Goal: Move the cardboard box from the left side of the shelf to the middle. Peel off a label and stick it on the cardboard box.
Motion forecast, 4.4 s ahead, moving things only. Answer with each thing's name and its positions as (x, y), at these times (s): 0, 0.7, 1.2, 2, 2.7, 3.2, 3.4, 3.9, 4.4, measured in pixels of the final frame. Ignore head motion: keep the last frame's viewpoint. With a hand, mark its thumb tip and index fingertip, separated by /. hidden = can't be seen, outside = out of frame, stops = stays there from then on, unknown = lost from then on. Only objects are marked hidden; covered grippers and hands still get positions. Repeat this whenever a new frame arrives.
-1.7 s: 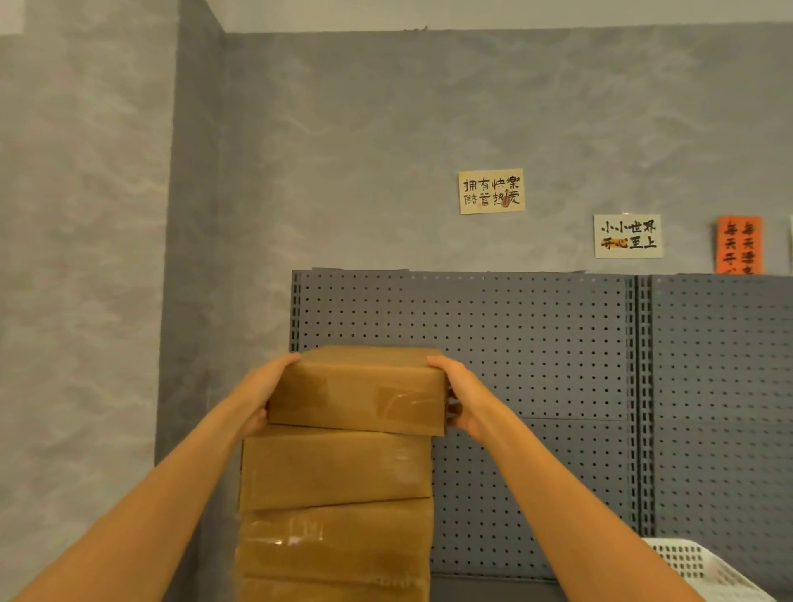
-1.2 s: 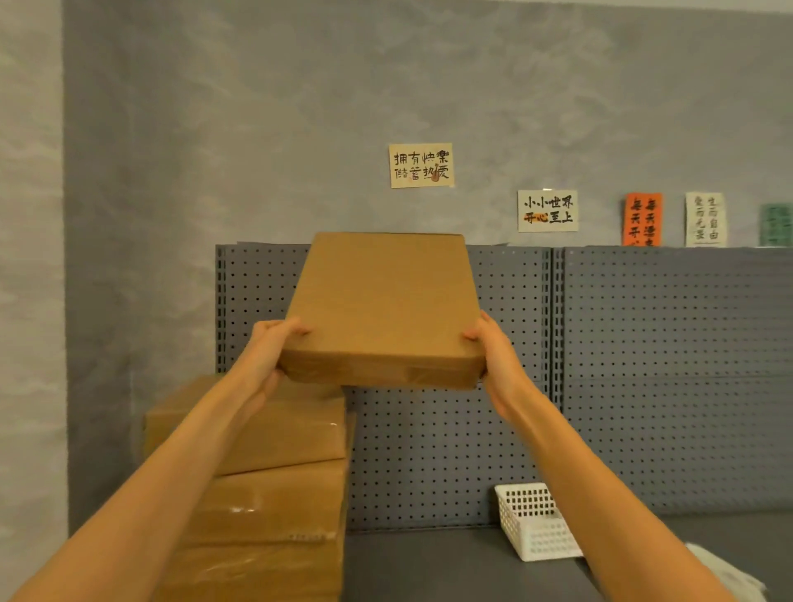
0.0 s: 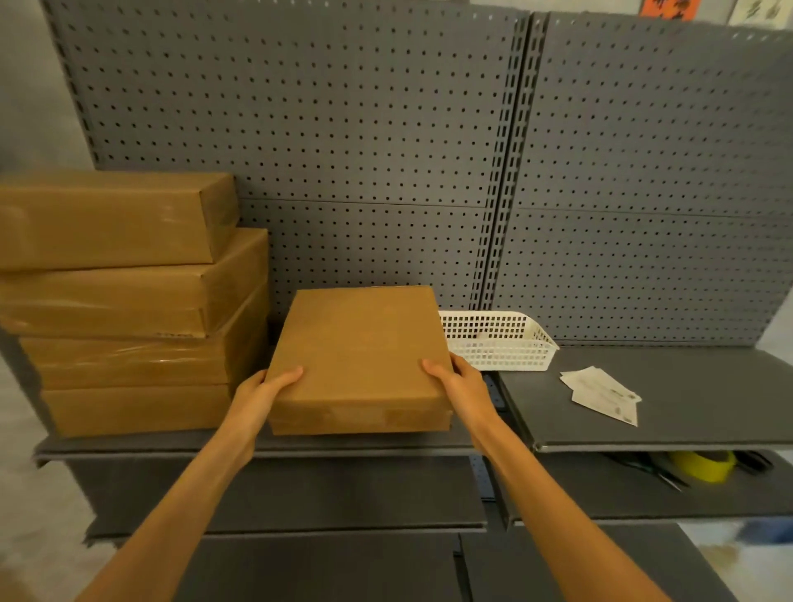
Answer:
flat cardboard box with red sticker: (362, 357) (367, 378) stops
white shipping label: (605, 391) (605, 391) (605, 391) (605, 391) (602, 398) (605, 400) (604, 400) (609, 393) (547, 316)
left hand: (302, 367)/(291, 371) (317, 371)/(299, 381) (376, 353)/(378, 333) (490, 354)/(487, 363) (491, 360)/(489, 367) (491, 359)/(490, 363) (490, 358)/(490, 363) (489, 357)/(486, 365) (494, 315)/(500, 318)
right hand: (425, 358)/(431, 351) (418, 374)/(426, 375) (431, 359)/(447, 355) (607, 393)/(608, 405) (614, 402)/(635, 405) (608, 401)/(627, 387) (603, 407)/(629, 393) (639, 384)/(629, 387) (564, 330)/(566, 328)

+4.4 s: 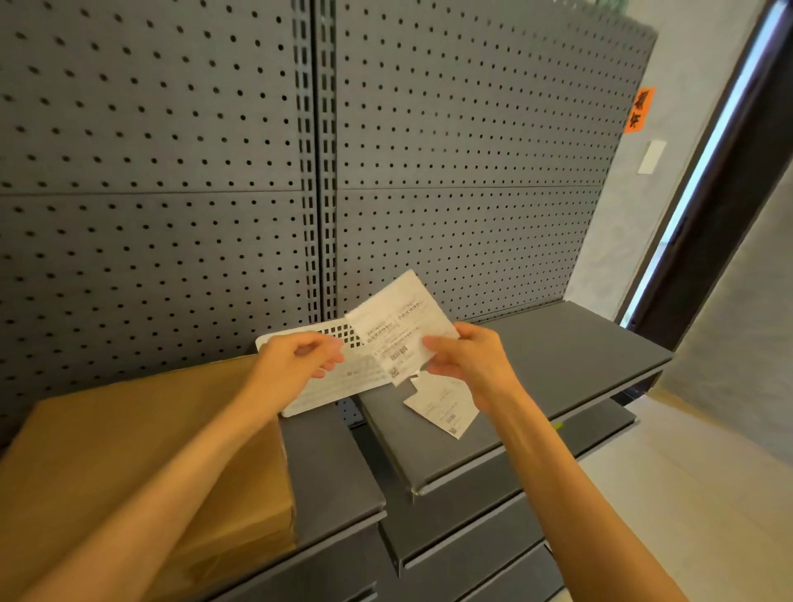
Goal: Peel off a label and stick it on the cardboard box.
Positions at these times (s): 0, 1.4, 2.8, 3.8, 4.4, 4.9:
white shipping label: (401, 326) (268, 348) (317, 347) (402, 314) (414, 315) (341, 318)
label backing paper: hidden hidden (284, 357) (309, 325) (303, 344) hidden
left hand: (337, 341)/(345, 343) (235, 383)/(243, 387) (253, 361)/(263, 368) (257, 334)/(267, 342) (282, 341)/(274, 350) (316, 306)/(324, 314)
right hand: (424, 342)/(425, 337) (292, 363)/(306, 350) (355, 342)/(348, 349) (445, 312)/(437, 316) (437, 316)/(430, 318) (353, 309)/(348, 313)

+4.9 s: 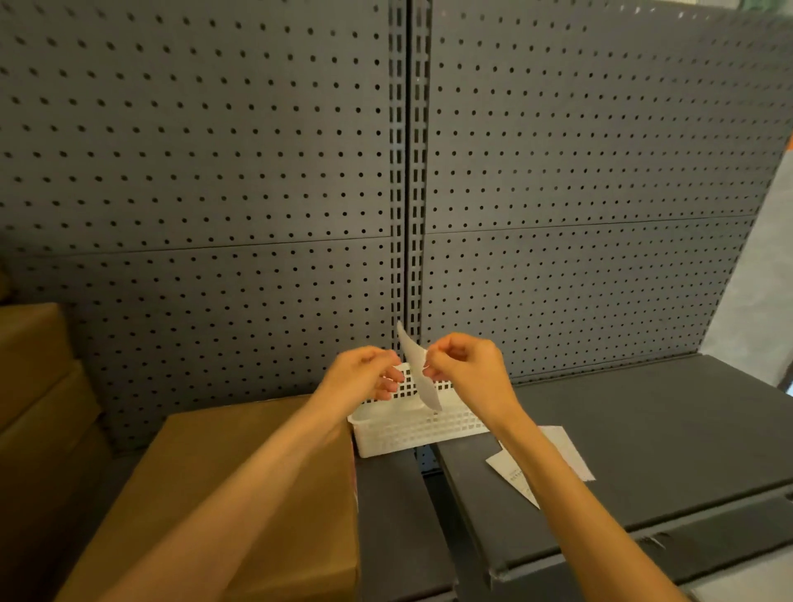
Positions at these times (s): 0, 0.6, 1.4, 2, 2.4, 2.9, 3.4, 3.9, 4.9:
white shipping label: (419, 367) (297, 378) (221, 440) (212, 471) (213, 473) (213, 473) (218, 469) (228, 467) (214, 481)
left hand: (395, 353)/(404, 361) (282, 385)/(295, 381) (207, 447)/(206, 443) (203, 479)/(195, 475) (204, 476)/(187, 447) (202, 487)/(201, 459) (208, 479)/(223, 445) (234, 461)/(233, 423) (264, 457)/(270, 417)
right hand: (433, 359)/(426, 363) (354, 370)/(353, 368) (276, 434)/(293, 453) (268, 458)/(285, 475) (267, 459)/(282, 476) (266, 457)/(278, 473) (269, 452)/(277, 471) (271, 452)/(277, 468) (308, 445)/(310, 416)

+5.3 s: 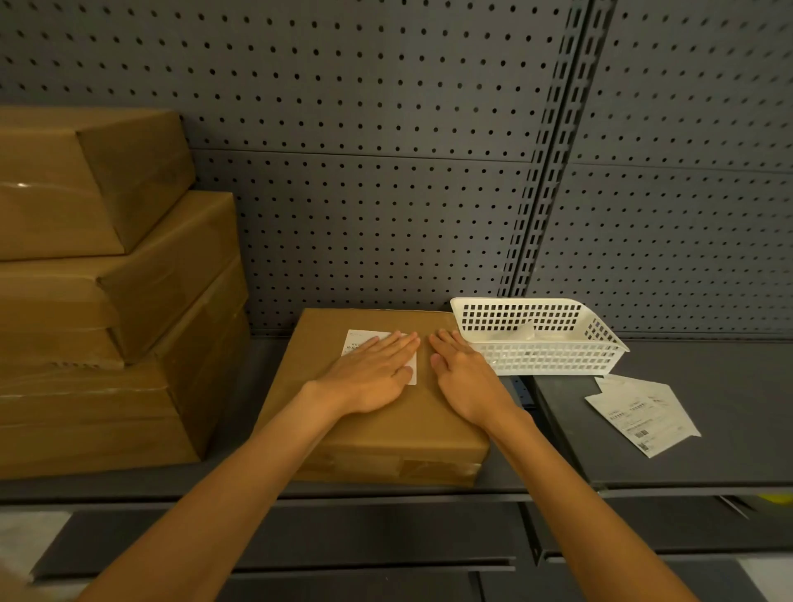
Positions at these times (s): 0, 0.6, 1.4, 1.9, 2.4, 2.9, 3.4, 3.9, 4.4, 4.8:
left hand: (409, 361)/(419, 331) (346, 351)/(349, 322) (350, 343)/(353, 319) (365, 383)/(375, 348) (361, 387)/(371, 350) (374, 352)/(379, 322) (359, 350)/(358, 320) (358, 365)/(355, 328) (314, 381)/(287, 380) (304, 389)/(293, 374)
right hand: (433, 352)/(431, 330) (357, 352)/(363, 323) (391, 361)/(396, 330) (393, 359)/(397, 329) (376, 367)/(378, 333) (403, 359)/(399, 328) (397, 359)/(403, 326) (413, 372)/(411, 338) (448, 384)/(459, 381) (446, 399)/(454, 381)

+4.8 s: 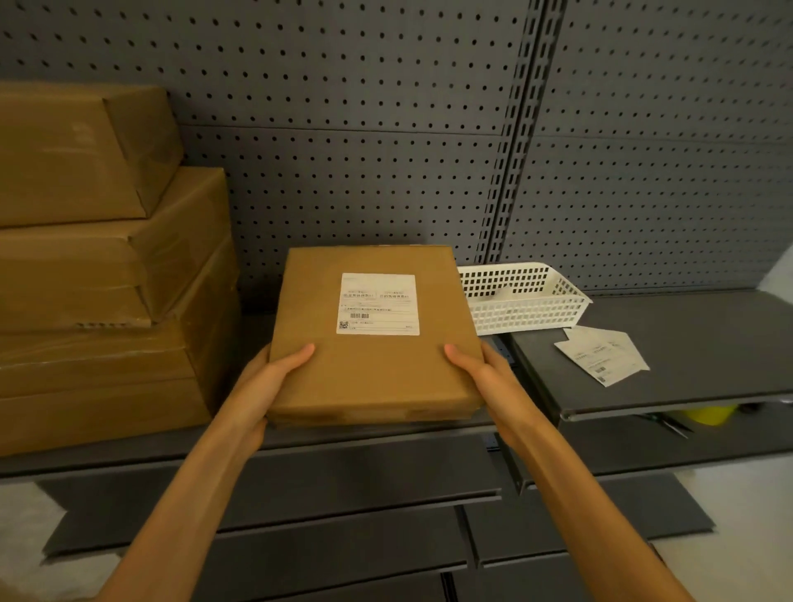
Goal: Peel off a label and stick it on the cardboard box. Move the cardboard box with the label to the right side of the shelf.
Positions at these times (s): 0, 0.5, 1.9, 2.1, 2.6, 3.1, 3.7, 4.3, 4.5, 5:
flat cardboard box with red sticker: (374, 333) (471, 266) outside outside outside (751, 315) (726, 324) (742, 307) stops
white shipping label: (378, 304) (505, 241) outside outside outside outside outside stops
left hand: (316, 343)/(300, 335) (410, 290)/(381, 259) outside outside outside outside outside/(746, 307) (748, 311)/(723, 280) (720, 323)/(689, 288) (538, 441)/(483, 387)
right hand: (443, 344)/(447, 332) (576, 318)/(582, 286) outside outside outside outside outside outside (766, 294)/(746, 256) (610, 351)/(576, 299)

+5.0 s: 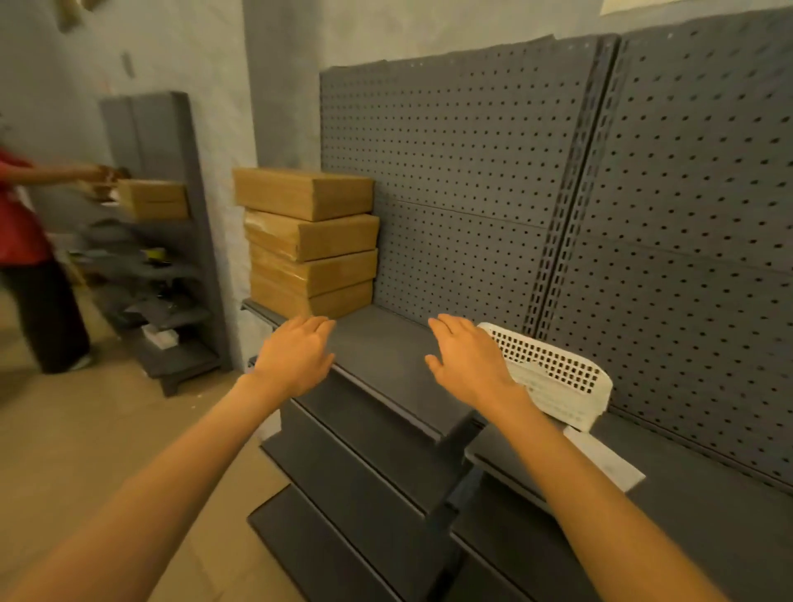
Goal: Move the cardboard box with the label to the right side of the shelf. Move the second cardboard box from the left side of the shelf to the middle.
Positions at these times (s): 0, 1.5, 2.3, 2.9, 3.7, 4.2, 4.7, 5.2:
plain cardboard box: (304, 194) (304, 194) (299, 194) (325, 146) (373, 314) (375, 344) (376, 342) (370, 334)
left hand: (337, 348)/(334, 312) (230, 158)/(231, 147) (251, 162)/(258, 172) (268, 144)/(281, 145) (331, 289)/(339, 291) (340, 315)/(345, 322) (349, 311)/(356, 301) (429, 344)/(448, 346)
right hand: (427, 350)/(430, 312) (329, 182)/(344, 170) (313, 171)/(331, 186) (337, 156)/(357, 154) (390, 319)/(412, 330) (398, 346)/(414, 362) (408, 338)/(429, 356) (470, 388)/(486, 401)

